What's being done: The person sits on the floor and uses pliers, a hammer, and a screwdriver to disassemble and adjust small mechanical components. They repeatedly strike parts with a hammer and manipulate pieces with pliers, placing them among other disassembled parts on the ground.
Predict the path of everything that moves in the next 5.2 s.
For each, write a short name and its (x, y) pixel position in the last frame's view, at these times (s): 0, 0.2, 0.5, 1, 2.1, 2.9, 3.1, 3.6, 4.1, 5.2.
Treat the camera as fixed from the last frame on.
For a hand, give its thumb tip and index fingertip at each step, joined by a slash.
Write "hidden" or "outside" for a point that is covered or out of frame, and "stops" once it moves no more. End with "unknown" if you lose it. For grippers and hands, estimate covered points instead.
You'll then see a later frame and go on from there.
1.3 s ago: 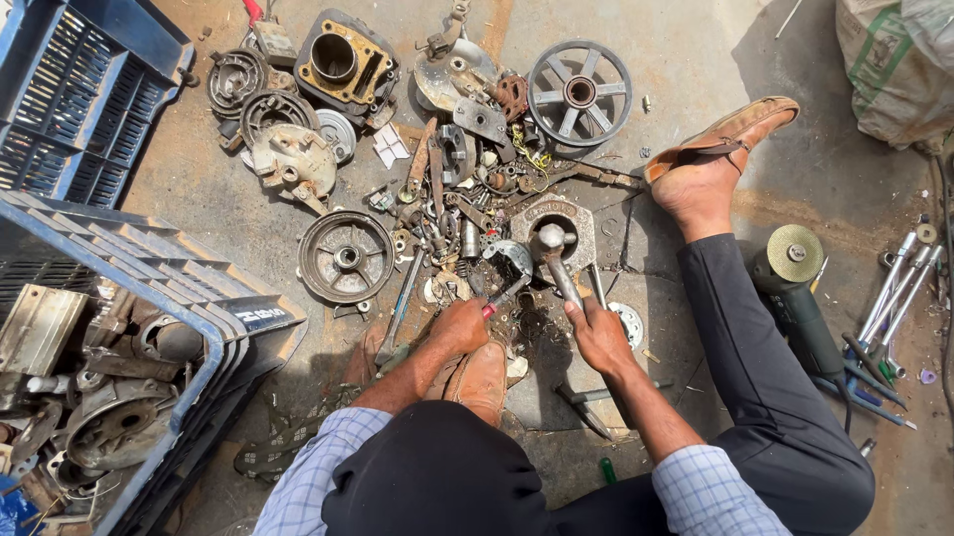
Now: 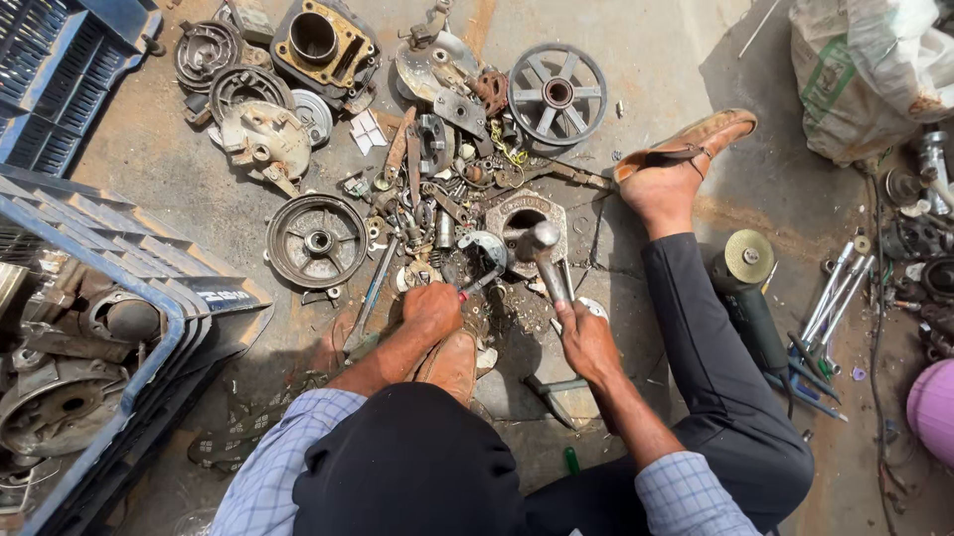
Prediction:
heavy steel hammer: (549, 265) (644, 237) (534, 276) (636, 257) (639, 233) (558, 262) (565, 261) (527, 274) (695, 251) (607, 217)
left hand: (453, 311)/(447, 309) (454, 310)/(449, 305) (454, 312)/(449, 309) (455, 317)/(442, 310) (446, 312)/(433, 304) (432, 298)/(429, 293) (425, 301)/(422, 296) (435, 305)/(430, 298) (434, 310)/(425, 302) (440, 304)/(432, 287)
right hand: (558, 291)/(565, 309) (630, 304)/(612, 309) (539, 296)/(553, 309) (597, 305)/(586, 292) (621, 298)/(605, 303) (558, 294)/(566, 297) (566, 283)/(568, 306) (545, 297)/(556, 305) (623, 299)/(611, 283) (600, 278)/(593, 293)

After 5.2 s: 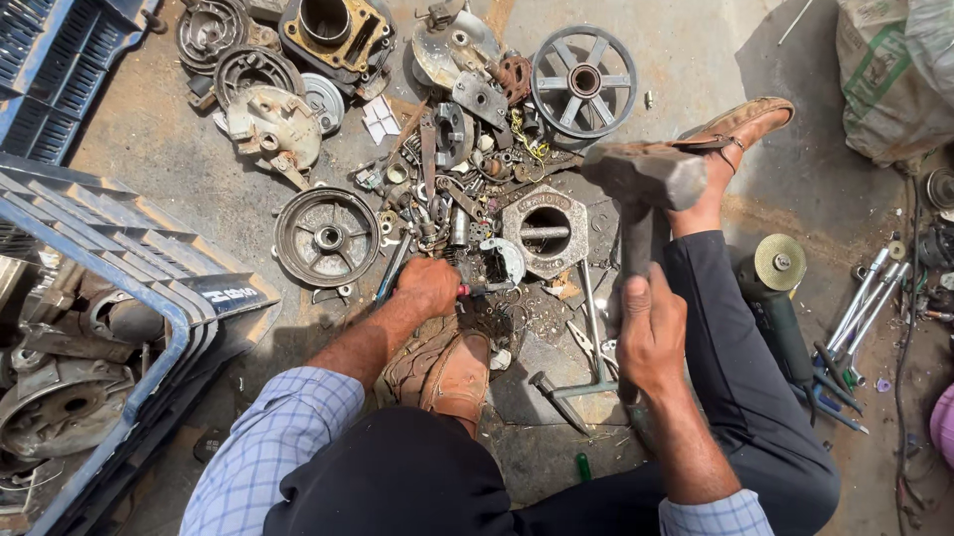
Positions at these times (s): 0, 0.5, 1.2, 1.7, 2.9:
heavy steel hammer: (638, 220) (617, 234) (654, 238) (605, 241) (577, 252)
right hand: (630, 286)/(619, 299) (621, 276)/(612, 304) (650, 316)/(633, 320) (612, 288)/(605, 312) (593, 304)/(590, 321)

